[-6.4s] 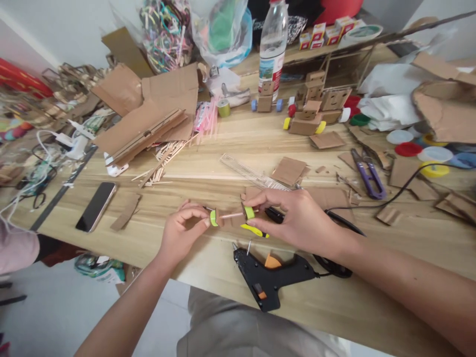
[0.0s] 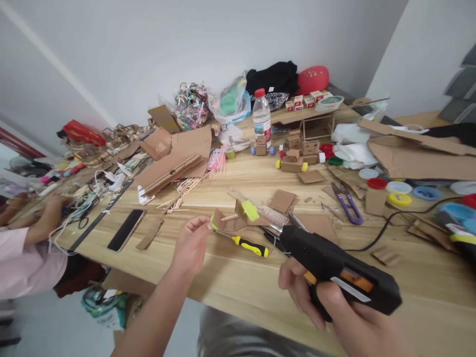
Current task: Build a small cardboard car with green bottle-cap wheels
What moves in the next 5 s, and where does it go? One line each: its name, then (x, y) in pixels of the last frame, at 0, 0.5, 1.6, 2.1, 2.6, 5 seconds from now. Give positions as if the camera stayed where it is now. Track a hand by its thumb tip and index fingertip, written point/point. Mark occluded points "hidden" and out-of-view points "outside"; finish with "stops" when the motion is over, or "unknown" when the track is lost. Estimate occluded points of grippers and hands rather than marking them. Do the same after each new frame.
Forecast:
cardboard axle assembly with green bottle-cap wheels: (231, 218) (246, 222) (244, 222) (244, 220) (244, 221) (205, 207)
black hot glue gun: (332, 270) hidden (280, 260) (278, 255) (277, 254) hidden
left hand: (218, 223)/(209, 223) (226, 228)/(219, 231) (221, 232)/(224, 235) (222, 232)/(224, 235) (221, 232)/(223, 236) (192, 215)/(189, 218)

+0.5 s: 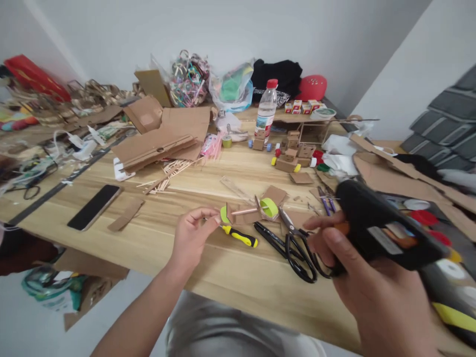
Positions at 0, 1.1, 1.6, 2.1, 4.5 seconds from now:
cardboard axle assembly with green bottle-cap wheels: (246, 212) (245, 212) (245, 210) (245, 211) (201, 192)
left hand: (225, 216)/(215, 219) (218, 219)/(221, 223) (219, 220)/(221, 223) (218, 220)/(220, 224) (187, 199)/(181, 202)

